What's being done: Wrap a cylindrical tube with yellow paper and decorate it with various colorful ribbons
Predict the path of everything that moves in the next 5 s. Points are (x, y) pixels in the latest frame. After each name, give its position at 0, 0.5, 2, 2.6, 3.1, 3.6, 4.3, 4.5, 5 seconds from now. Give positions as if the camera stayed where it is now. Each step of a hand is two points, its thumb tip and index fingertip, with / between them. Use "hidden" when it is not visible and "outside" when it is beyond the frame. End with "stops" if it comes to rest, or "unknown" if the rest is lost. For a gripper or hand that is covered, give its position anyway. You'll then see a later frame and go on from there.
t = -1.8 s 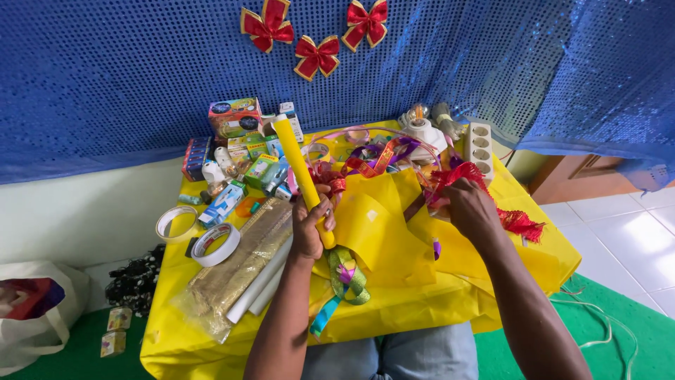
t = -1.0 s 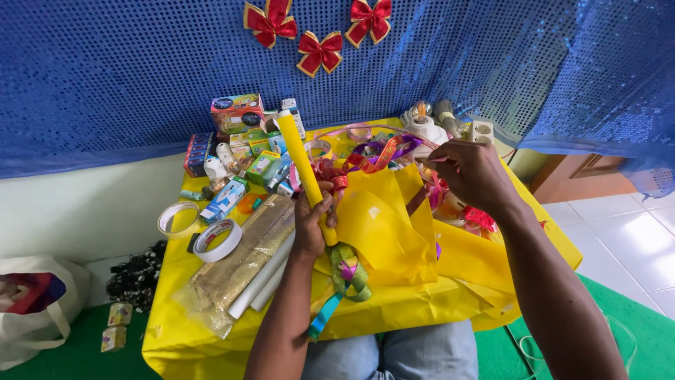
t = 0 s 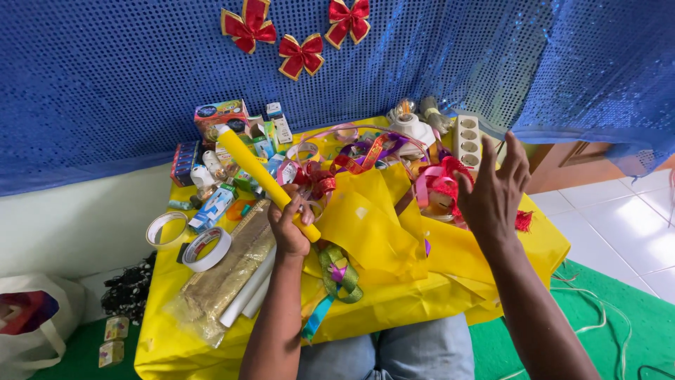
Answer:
yellow paper-wrapped tube: (268, 184) (263, 186) (278, 183) (276, 185) (274, 183) (276, 184) (269, 183) (257, 184) (254, 188)
folded yellow sheet: (374, 224) (363, 221) (400, 217) (446, 220) (508, 219) (488, 228) (494, 231) stops
rounded yellow sheet: hidden hidden hidden (355, 234) (355, 234) (355, 234) (357, 231) (349, 216) (343, 163)
green glitter ribbon: (340, 274) (340, 274) (340, 274) (363, 248) (395, 246) (395, 244) (384, 220) (365, 188) (365, 188)
left hand: (297, 197)/(297, 187) (293, 195)/(291, 188) (311, 197)/(305, 192) (307, 199)/(303, 194) (307, 198)/(303, 194) (306, 198)/(303, 195) (302, 196)/(297, 188) (296, 195)/(291, 189) (294, 193)/(289, 192)
right hand: (455, 174)/(481, 143) (372, 230)/(387, 184) (434, 193)/(435, 171) (493, 207)/(487, 178) (558, 211)/(563, 194) (523, 211)/(536, 191) (389, 238)/(383, 233) (386, 190)/(381, 182) (420, 131)/(416, 132)

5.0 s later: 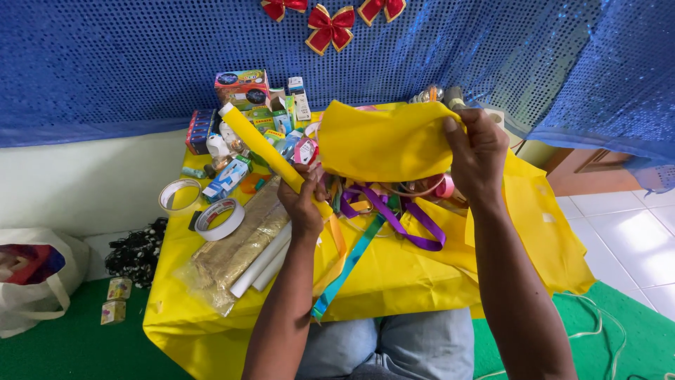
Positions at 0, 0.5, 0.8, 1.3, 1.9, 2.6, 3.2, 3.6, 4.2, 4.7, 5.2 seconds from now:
yellow paper-wrapped tube: (276, 161) (282, 160) (284, 161) (288, 162) (289, 160) (290, 158) (292, 159) (294, 159) (335, 150) (285, 160) (272, 163)
rounded yellow sheet: (388, 141) (442, 154) (501, 209) (510, 239) (534, 233) stops
pink satin ribbon: (435, 178) (435, 178) (435, 178) (435, 178) (438, 171) (424, 142) (430, 130) (443, 115) (424, 181) (348, 173) (332, 151)
left hand: (317, 171)/(311, 169) (319, 172)/(317, 170) (319, 174)/(315, 175) (322, 175)/(317, 176) (324, 176)/(319, 170) (325, 175)/(319, 170) (325, 173)/(319, 168) (328, 175)/(322, 168) (368, 200)/(361, 193) (324, 171)/(326, 177) (303, 162)/(303, 170)
right hand: (457, 118)/(453, 119) (572, 125)/(573, 132) (594, 150)/(593, 158) (554, 182)/(572, 171) (443, 178)/(442, 167) (429, 155)/(424, 144) (436, 144)/(432, 136) (443, 133)/(443, 129) (342, 178)/(335, 181) (379, 190)/(384, 170) (385, 183)/(383, 180)

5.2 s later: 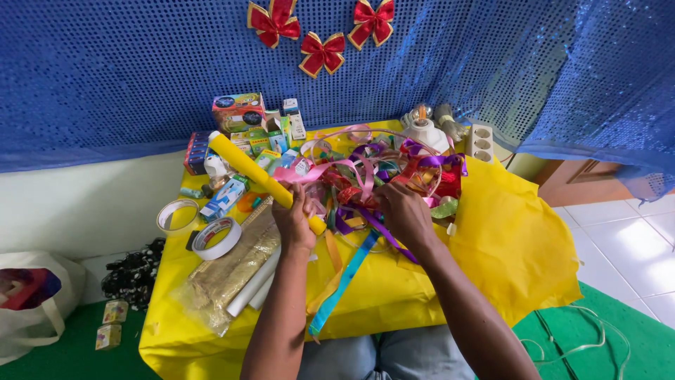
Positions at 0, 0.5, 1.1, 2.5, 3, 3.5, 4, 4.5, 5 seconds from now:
yellow paper-wrapped tube: (267, 183) (271, 182) (281, 180) (286, 180) (287, 181) (300, 174) (310, 167) (294, 176) (306, 174)
pink satin ribbon: (322, 171) (292, 213) (368, 153) (381, 148) (371, 165) (349, 256) (342, 230) (342, 226) (334, 242)
left hand: (296, 182)/(297, 189) (302, 186)/(301, 181) (311, 190)/(308, 181) (299, 187)/(307, 176) (299, 187)/(313, 186) (317, 187)/(326, 185) (339, 196)/(334, 188) (291, 186)/(311, 181) (307, 187)/(323, 170)
right hand: (377, 199)/(375, 197) (322, 210)/(324, 214) (414, 159)/(410, 153) (434, 168)/(433, 160) (417, 184)/(419, 171) (394, 204)/(392, 191) (357, 219)/(352, 201) (357, 221)/(363, 201) (344, 225)/(340, 213)

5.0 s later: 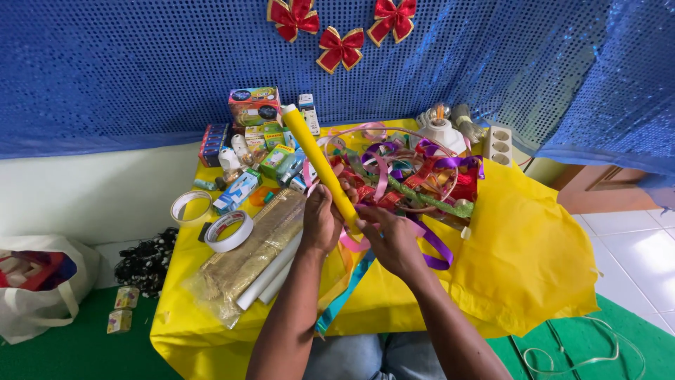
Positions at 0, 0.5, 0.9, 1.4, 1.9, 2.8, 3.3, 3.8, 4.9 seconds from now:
yellow paper-wrapped tube: (323, 170) (324, 167) (325, 163) (296, 161) (300, 162) (306, 162) (307, 165) (323, 167) (292, 164)
pink satin ribbon: (353, 241) (353, 243) (354, 240) (390, 262) stops
purple satin ribbon: (436, 247) (436, 247) (436, 247) (386, 223) (367, 220) (385, 186) (396, 148) (412, 136) (341, 200)
left hand: (323, 183)/(340, 167) (336, 189)/(330, 175) (346, 190)/(336, 167) (318, 179)/(304, 168) (321, 178)/(307, 167) (325, 179)/(316, 169) (319, 180)/(316, 173) (334, 186)/(335, 172) (342, 192)/(332, 183)
right hand: (359, 224)/(356, 211) (358, 230)/(354, 212) (358, 222)/(354, 209) (404, 223)/(399, 211) (393, 225)/(388, 226) (401, 156)/(393, 146) (413, 105)/(413, 93) (442, 75)/(448, 63) (367, 183)/(357, 173)

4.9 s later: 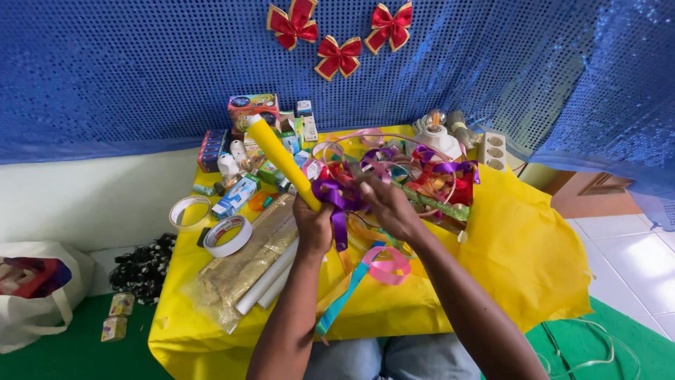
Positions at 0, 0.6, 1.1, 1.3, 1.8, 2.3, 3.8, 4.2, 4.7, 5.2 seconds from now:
yellow paper-wrapped tube: (289, 169) (239, 144) (285, 131) (327, 149) (331, 160) (299, 153) (316, 113) (301, 117) (324, 144) (333, 161)
purple satin ribbon: (337, 204) (314, 186) (344, 193) (365, 191) (360, 203) (348, 200) (357, 183) (358, 172) (394, 222) (373, 211)
left hand: (338, 196)/(328, 188) (311, 172)/(291, 161) (334, 166)/(327, 159) (351, 185)/(346, 177) (360, 197)/(353, 189) (346, 183)/(338, 180) (370, 146)/(356, 140) (348, 146)/(336, 145) (350, 174)/(344, 161) (372, 177)/(356, 166)
right hand: (363, 187)/(353, 177) (368, 213)/(365, 203) (388, 186)/(376, 180) (390, 169)/(375, 160) (379, 185)/(366, 169) (383, 201)/(381, 194) (363, 230)/(361, 210) (415, 202)/(415, 202) (480, 173)/(478, 172) (391, 209)/(394, 211)

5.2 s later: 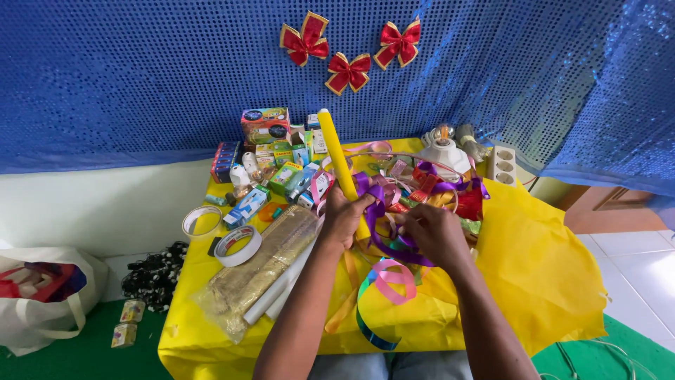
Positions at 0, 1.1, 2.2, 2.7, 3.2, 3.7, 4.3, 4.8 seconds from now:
yellow paper-wrapped tube: (343, 174) (326, 191) (346, 193) (349, 192) (342, 192) (351, 200) (356, 208) (357, 207)
purple satin ribbon: (382, 224) (389, 241) (407, 226) stops
left hand: (381, 190)/(366, 179) (358, 202)/(350, 195) (356, 201)/(355, 193) (360, 202)/(360, 192) (353, 201)/(359, 191) (362, 205)/(365, 196) (373, 210)/(369, 208) (390, 226)/(372, 213)
right hand: (400, 222)/(403, 224) (417, 212)/(413, 219) (409, 218)/(427, 195) (411, 219)/(429, 196) (412, 219)/(431, 198) (417, 220)/(432, 200) (414, 217)/(430, 196) (413, 221)/(437, 196)

